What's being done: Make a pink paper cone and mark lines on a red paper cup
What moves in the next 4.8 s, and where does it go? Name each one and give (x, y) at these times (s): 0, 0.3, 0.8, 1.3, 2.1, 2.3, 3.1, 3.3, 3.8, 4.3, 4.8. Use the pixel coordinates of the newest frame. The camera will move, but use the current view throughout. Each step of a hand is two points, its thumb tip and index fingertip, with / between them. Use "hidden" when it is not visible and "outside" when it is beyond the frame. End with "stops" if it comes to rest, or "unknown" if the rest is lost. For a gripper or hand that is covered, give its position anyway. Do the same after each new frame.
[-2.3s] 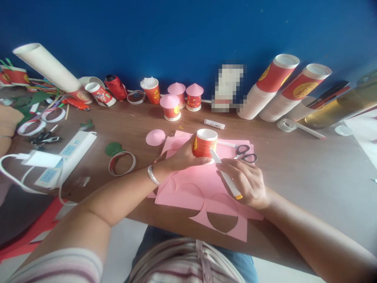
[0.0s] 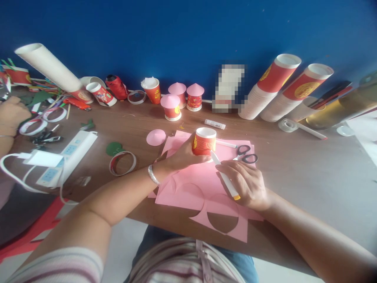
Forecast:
left hand: (219, 158)/(210, 151) (218, 158)/(210, 151) (219, 158)/(210, 151) (214, 160)/(208, 143) (214, 159)/(207, 143) (215, 158)/(207, 145) (215, 159)/(206, 145) (214, 160)/(208, 143) (215, 163)/(210, 143) (214, 160)/(208, 140) (211, 159)/(205, 144)

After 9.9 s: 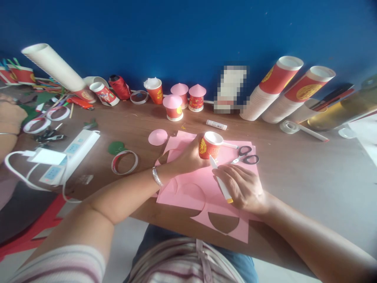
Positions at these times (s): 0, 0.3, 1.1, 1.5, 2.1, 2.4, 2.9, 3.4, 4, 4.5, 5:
white marker with orange end: (221, 180) (221, 180) (221, 179) (220, 180) (226, 175) (237, 156) (235, 150) (236, 147) (236, 147) stops
left hand: (212, 160)/(210, 144) (211, 160)/(209, 147) (217, 162)/(212, 144) (218, 163)/(211, 144) (217, 158)/(209, 144) (219, 158)/(209, 145) (220, 159)/(216, 149) (212, 154)/(215, 140) (207, 147)/(216, 139) (217, 161)/(218, 139) (218, 162)/(211, 137)
right hand: (222, 177)/(213, 173) (222, 177)/(212, 173) (222, 177)/(212, 171) (221, 177)/(211, 174) (225, 180)/(213, 177) (227, 164)/(225, 153) (220, 161)/(223, 147) (219, 158)/(226, 145) (219, 159)/(225, 147) (221, 157)/(226, 147) (223, 156)/(226, 151)

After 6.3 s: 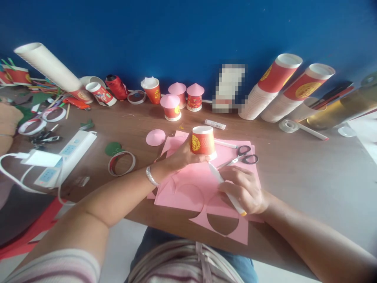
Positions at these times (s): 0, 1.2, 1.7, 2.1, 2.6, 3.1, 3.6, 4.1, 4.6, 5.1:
red paper cup with gold emblem: (203, 142) (208, 146) (206, 146) (208, 147) (205, 147) (206, 145) (206, 143) (208, 147) stops
white marker with orange end: (227, 189) (227, 182) (236, 182) (233, 185) (239, 165) (234, 171) (229, 182) stops
left hand: (214, 159)/(208, 146) (215, 163)/(215, 144) (215, 162)/(212, 147) (217, 164)/(212, 145) (210, 161)/(215, 149) (207, 156)/(214, 145) (213, 158)/(212, 148) (213, 165)/(211, 150) (215, 168)/(212, 149) (216, 167)/(212, 149)
right hand: (220, 189)/(213, 187) (219, 185)/(213, 178) (225, 172)/(222, 172) (223, 174)/(219, 174) (230, 165)/(224, 157) (224, 175)/(219, 158) (221, 186)/(213, 170) (221, 177)/(217, 175) stops

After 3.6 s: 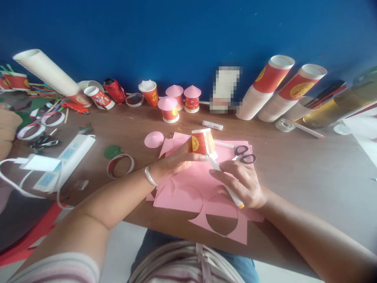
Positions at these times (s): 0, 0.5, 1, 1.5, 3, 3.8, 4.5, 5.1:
left hand: (210, 159)/(209, 149) (211, 165)/(209, 151) (213, 168)/(210, 150) stops
right hand: (218, 186)/(210, 171) (219, 177)/(214, 175) stops

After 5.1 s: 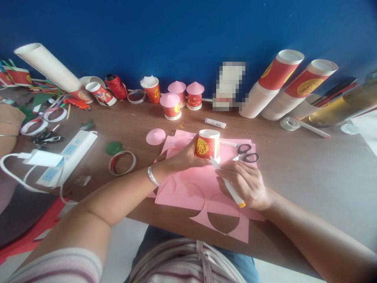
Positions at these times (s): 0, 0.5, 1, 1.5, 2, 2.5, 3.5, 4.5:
white marker with orange end: (227, 182) (227, 182) (232, 176) (228, 180) (227, 185) (231, 181) stops

